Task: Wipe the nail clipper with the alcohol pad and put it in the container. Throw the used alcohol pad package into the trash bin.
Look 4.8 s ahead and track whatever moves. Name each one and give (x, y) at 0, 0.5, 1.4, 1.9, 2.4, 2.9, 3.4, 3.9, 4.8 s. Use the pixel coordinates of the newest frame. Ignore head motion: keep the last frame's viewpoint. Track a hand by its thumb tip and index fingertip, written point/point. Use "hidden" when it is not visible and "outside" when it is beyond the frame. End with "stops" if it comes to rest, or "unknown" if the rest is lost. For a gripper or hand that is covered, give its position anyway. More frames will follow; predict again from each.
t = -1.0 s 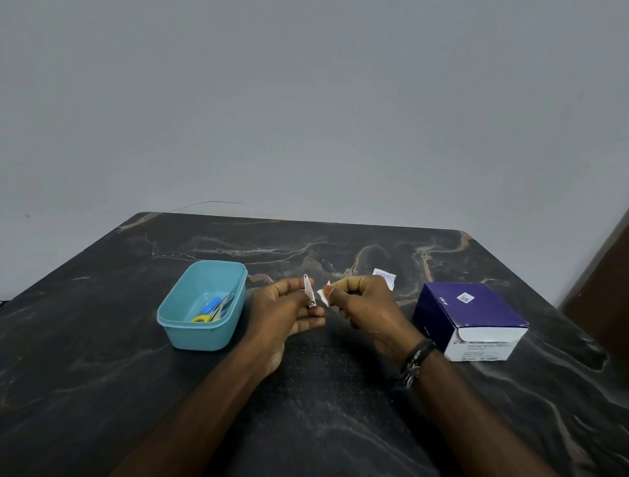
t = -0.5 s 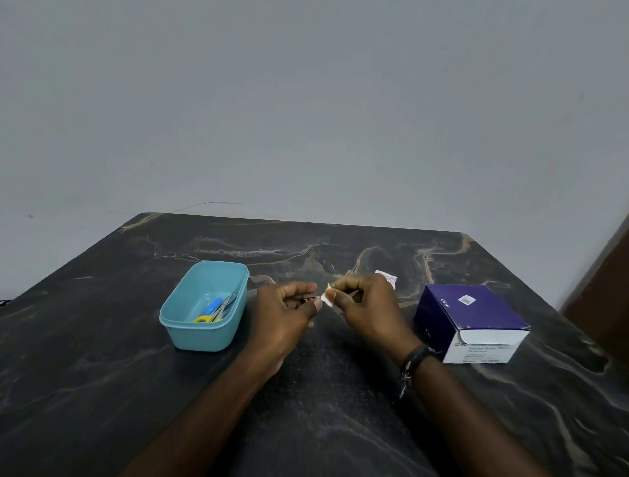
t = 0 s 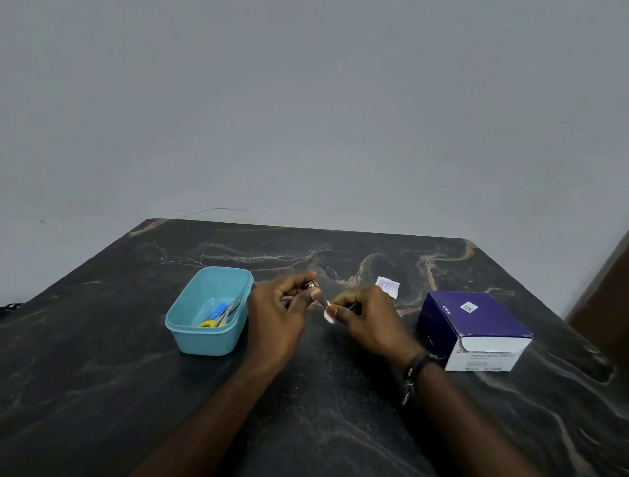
silver nail clipper: (318, 295) hidden hidden (216, 307) stops
small white alcohol pad: (329, 316) (334, 299) (330, 307) (334, 322) (333, 321) (338, 302) hidden hidden hidden
white printed alcohol pad wrapper: (387, 287) (387, 287) (387, 287) (387, 287) (389, 279) (323, 269) (331, 286) (344, 287) (343, 288)
left hand: (314, 289)/(311, 270) (238, 252)/(238, 238) (255, 243)/(257, 247) (374, 271)/(372, 261) (384, 277)/(380, 275) (316, 272)/(312, 263) (329, 293)/(326, 282) (344, 290)/(342, 285) (339, 289)/(337, 287)
right hand: (328, 307)/(326, 313) (338, 290)/(335, 300) (325, 303)/(328, 293) (343, 315)/(340, 312) (343, 312)/(337, 312) (343, 297)/(337, 293) (344, 289)/(343, 286) (350, 286)/(349, 282) (346, 290)/(357, 273)

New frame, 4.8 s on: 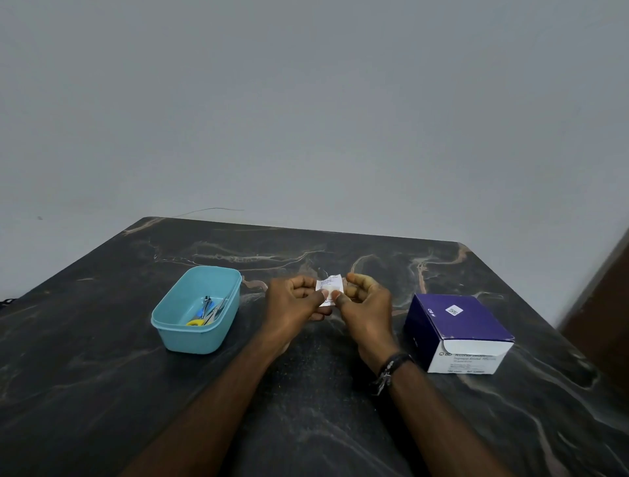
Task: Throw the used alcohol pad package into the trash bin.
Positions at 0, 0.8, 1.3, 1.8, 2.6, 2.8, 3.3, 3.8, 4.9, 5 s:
white printed alcohol pad wrapper: (330, 289) (327, 297) (323, 296) (322, 295) (323, 295) (323, 297) (326, 297) (325, 296) (493, 407) (587, 443)
left hand: (327, 290)/(324, 288) (321, 297)/(326, 291) (321, 296)/(320, 283) (322, 293)/(317, 277) (322, 294)/(318, 286) (323, 295)/(318, 287) (325, 294)/(329, 284) (322, 297)/(324, 296) (453, 369)/(459, 376) (528, 400)/(540, 409)
right hand: (334, 291)/(345, 275) (339, 302)/(333, 295) (334, 285)/(331, 300) (328, 298)/(324, 297) (327, 295)/(326, 280) (327, 297)/(326, 282) (332, 298)/(323, 298) (332, 296)/(325, 292) (482, 379)/(491, 384) (568, 413)/(574, 415)

